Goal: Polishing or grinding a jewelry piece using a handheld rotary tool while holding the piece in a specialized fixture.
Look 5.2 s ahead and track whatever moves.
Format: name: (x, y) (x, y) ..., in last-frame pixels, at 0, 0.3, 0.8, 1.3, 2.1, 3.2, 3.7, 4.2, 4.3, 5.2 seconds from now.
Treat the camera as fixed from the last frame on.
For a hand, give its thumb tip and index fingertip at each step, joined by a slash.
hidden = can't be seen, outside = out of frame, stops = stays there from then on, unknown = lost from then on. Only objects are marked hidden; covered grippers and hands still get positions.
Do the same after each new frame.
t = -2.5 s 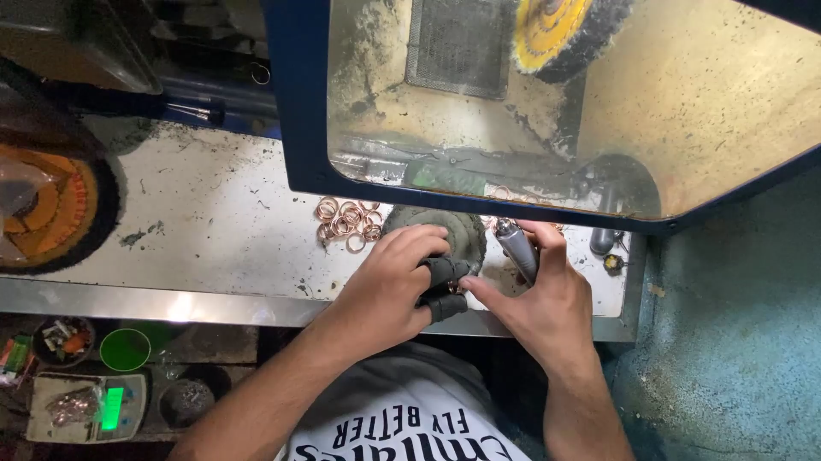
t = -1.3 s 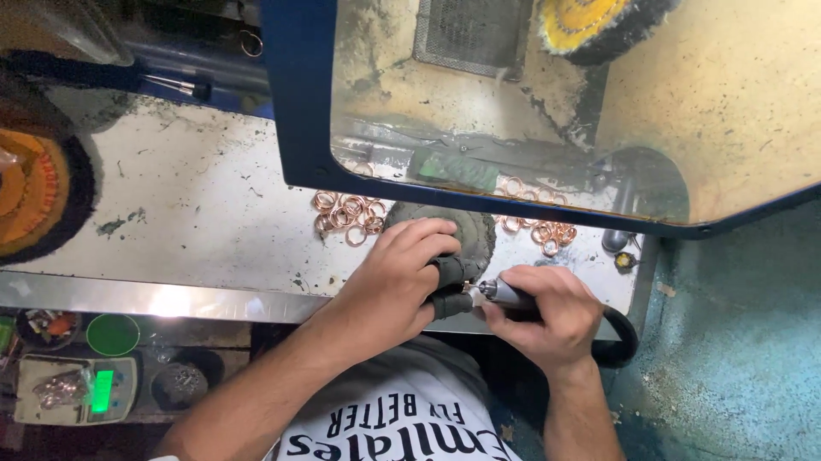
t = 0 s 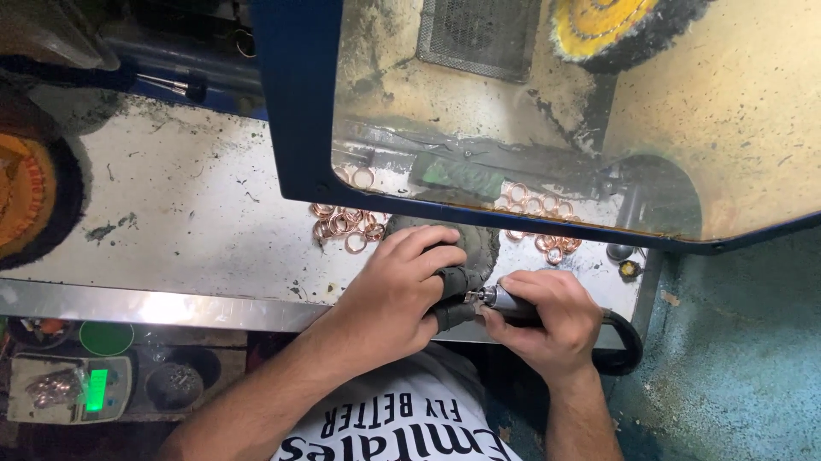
left hand: (426, 305)/(426, 306) (429, 302)/(432, 302) (436, 304)/(433, 302) (426, 303)/(429, 302) (427, 307)/(428, 304) (430, 304)/(425, 307) (433, 305)/(430, 304) (432, 305)/(429, 306) (435, 304)/(432, 303) (431, 299)/(441, 293)

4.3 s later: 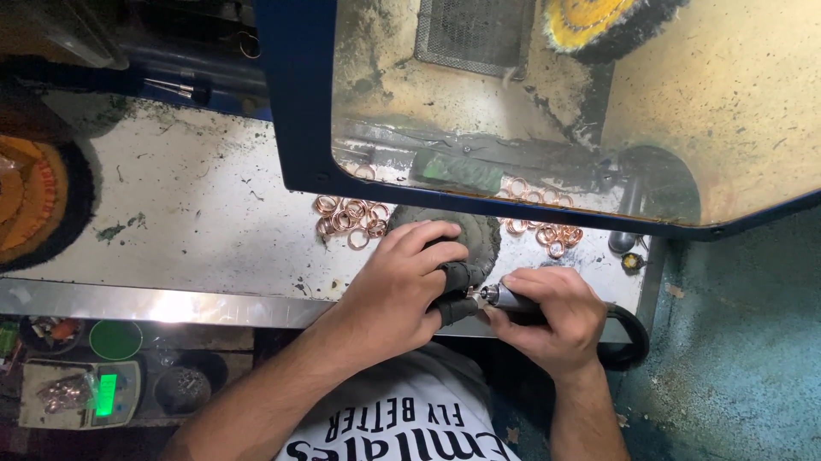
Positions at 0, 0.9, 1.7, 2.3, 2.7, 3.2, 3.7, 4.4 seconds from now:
left hand: (437, 299)/(434, 298) (433, 294)/(442, 288) (430, 296)/(439, 288) (430, 295)/(444, 286) (429, 294)/(449, 283) (431, 295)/(447, 284) (429, 297)/(443, 286) (429, 295)/(441, 288)

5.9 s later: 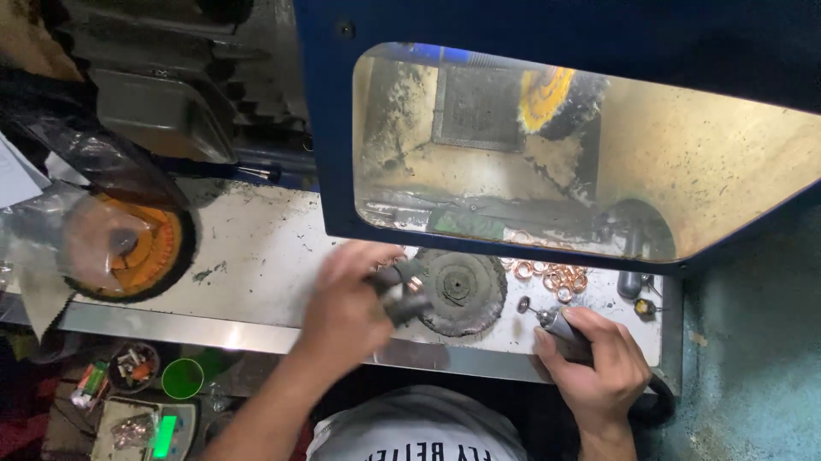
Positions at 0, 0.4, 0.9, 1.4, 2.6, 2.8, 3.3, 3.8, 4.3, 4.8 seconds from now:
gray handheld rotary tool: (568, 334) (591, 335) (600, 308) (519, 311) (535, 307) (536, 306) (532, 301) stops
rose gold ring: hidden hidden (565, 298) (474, 326) stops
left hand: (393, 306)/(401, 258) (392, 295)/(369, 255) (418, 330)/(412, 291) (426, 349)/(420, 326) (452, 341)/(446, 327) (445, 341)/(441, 332) (445, 344)/(445, 327) (457, 340)/(449, 324) (451, 338)/(442, 330) (454, 341)/(441, 332)
right hand: (540, 327)/(569, 317) (566, 329)/(599, 318) (567, 300)/(594, 297) (470, 323)/(515, 288) (484, 320)/(526, 283) (485, 319)/(528, 282) (480, 322)/(522, 280) stops

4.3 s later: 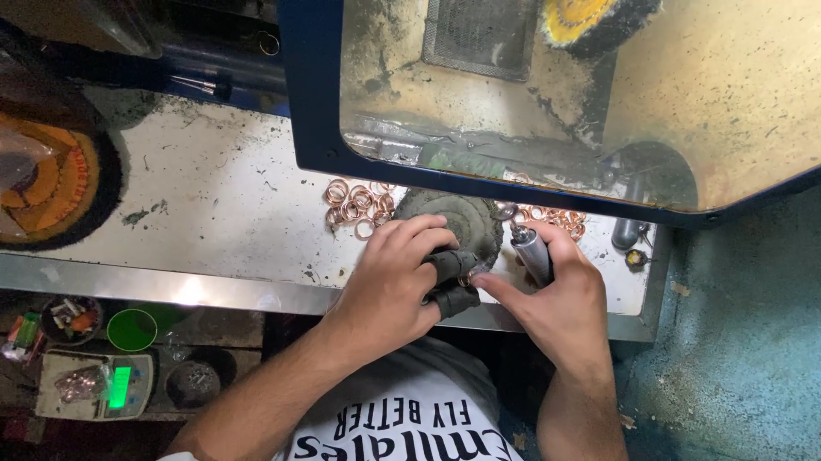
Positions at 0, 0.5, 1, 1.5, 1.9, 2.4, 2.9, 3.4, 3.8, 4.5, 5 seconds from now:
gray handheld rotary tool: (534, 256) (530, 252) (534, 263) (547, 268) (541, 273) (536, 272) (537, 276) (537, 276) (536, 276) (535, 276) (533, 267)
right hand: (477, 280)/(519, 228) (471, 279)/(519, 227) (473, 292)/(520, 239) (500, 272)/(541, 237) (490, 282)/(531, 243) (477, 289)/(524, 243) (475, 295)/(526, 250) (474, 297)/(528, 252) (472, 299)/(526, 253) (472, 297)/(525, 253) (474, 286)/(527, 240)

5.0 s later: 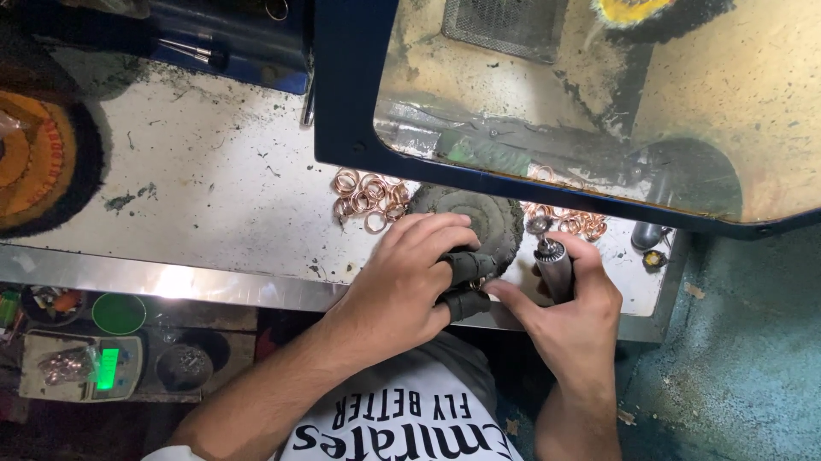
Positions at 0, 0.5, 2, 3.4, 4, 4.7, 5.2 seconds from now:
gray handheld rotary tool: (555, 269) (570, 242) (560, 222) (530, 290) stops
left hand: (449, 297)/(442, 295) (443, 296)/(451, 281) (492, 300)/(469, 275) (447, 295)/(447, 292) stops
right hand: (491, 286)/(550, 239) (541, 232)/(578, 218) (534, 215)/(579, 230) (500, 290)/(527, 270) stops

